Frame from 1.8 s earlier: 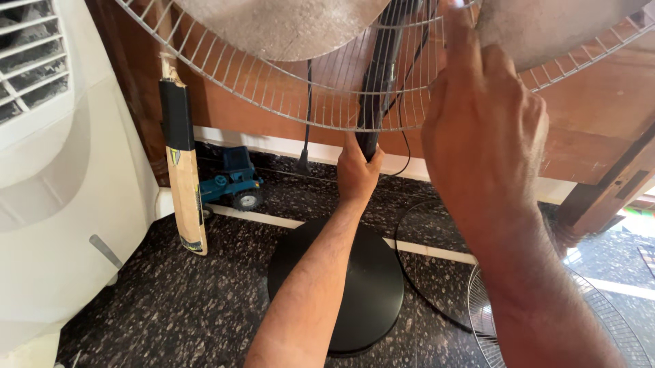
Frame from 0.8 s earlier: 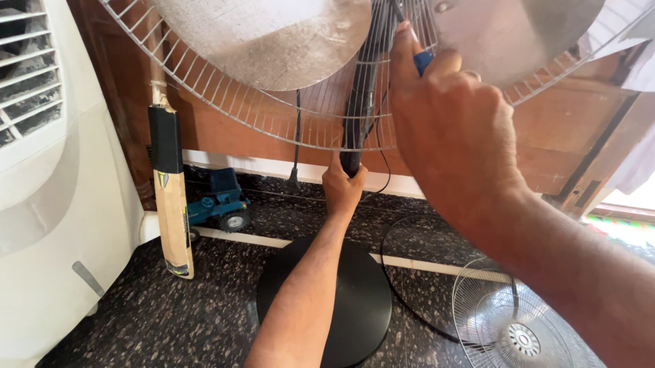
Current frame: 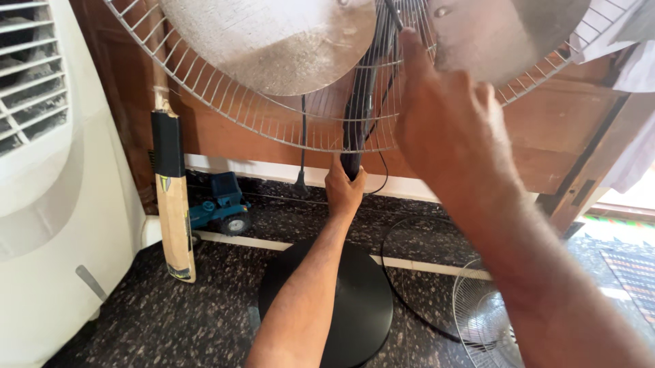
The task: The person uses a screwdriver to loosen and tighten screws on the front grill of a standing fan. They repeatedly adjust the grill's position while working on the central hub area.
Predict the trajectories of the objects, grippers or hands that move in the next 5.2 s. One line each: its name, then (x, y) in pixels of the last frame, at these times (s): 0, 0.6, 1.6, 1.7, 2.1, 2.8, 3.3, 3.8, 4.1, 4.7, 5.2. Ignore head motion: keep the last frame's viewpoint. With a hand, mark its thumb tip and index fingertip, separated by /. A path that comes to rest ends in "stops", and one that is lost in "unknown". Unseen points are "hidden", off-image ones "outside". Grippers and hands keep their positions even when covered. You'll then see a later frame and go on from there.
blue-handled screwdriver: (401, 27) (414, 62) (397, 32) (393, 51) (407, 206) (384, 265) (380, 266) (377, 270) (376, 271) (382, 253) (383, 250)
metal standing fan with black pole: (360, 92) (359, 92) (358, 90) (357, 93) (363, 91) (387, 76) (370, 86) (363, 85) (373, 83) (376, 75) (378, 79)
left hand: (361, 167)/(345, 152) (360, 166)/(348, 155) (360, 174)/(339, 146) (360, 175)/(339, 148) (360, 216)/(332, 190) outside (304, 80)/(286, 33) (336, 143)/(332, 77) (331, 137)/(326, 70) (215, 54)/outside (231, 32)/outside
right hand: (408, 90)/(413, 32) (413, 89)/(408, 25) (412, 79)/(399, 36) (411, 97)/(399, 54) (415, 232)/(404, 204) (398, 287)/(379, 252) (393, 289)/(374, 255) (389, 292)/(373, 264) (388, 291)/(371, 263) (398, 273)/(377, 243) (401, 266)/(379, 240)

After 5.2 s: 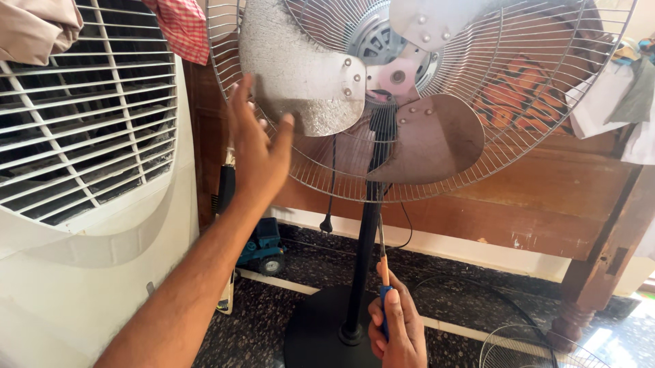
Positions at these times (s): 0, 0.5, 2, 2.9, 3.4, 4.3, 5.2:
blue-handled screwdriver: (385, 274) (385, 274) (395, 233) (420, 248) (382, 240) (369, 232) hidden
left hand: (289, 121)/(245, 78) (284, 142)/(260, 118) (389, 207)/(386, 203) (382, 204)/(376, 210) (388, 203)/(372, 191) (393, 194)/(382, 204) (383, 188)/(363, 181)
right hand: (396, 285)/(384, 268) (395, 284)/(383, 269) (397, 246)/(389, 238) (417, 256)/(408, 258) (365, 242)/(379, 229) (349, 231)/(365, 222) (352, 226)/(356, 214)

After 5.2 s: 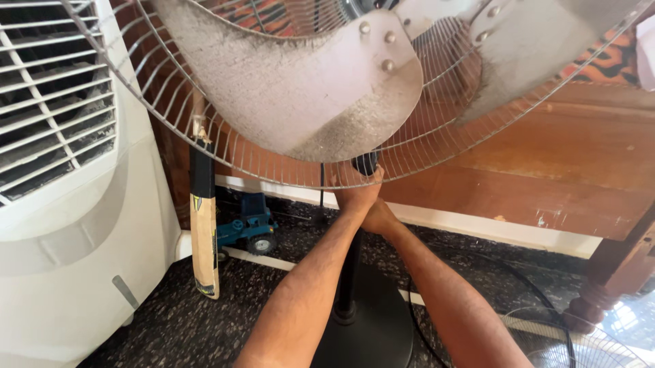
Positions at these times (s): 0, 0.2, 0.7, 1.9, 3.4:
metal standing fan with black pole: (370, 118) (372, 122) (371, 123) (367, 138) (367, 138)
left hand: (380, 167)/(356, 159) (380, 168)/(355, 159) (381, 169)/(355, 158) (371, 238)/(362, 213) (337, 215)/(328, 194)
right hand: (345, 211)/(350, 195) (343, 212)/(348, 191) (344, 214)/(355, 192) (389, 268)/(389, 248) (392, 284)/(391, 264)

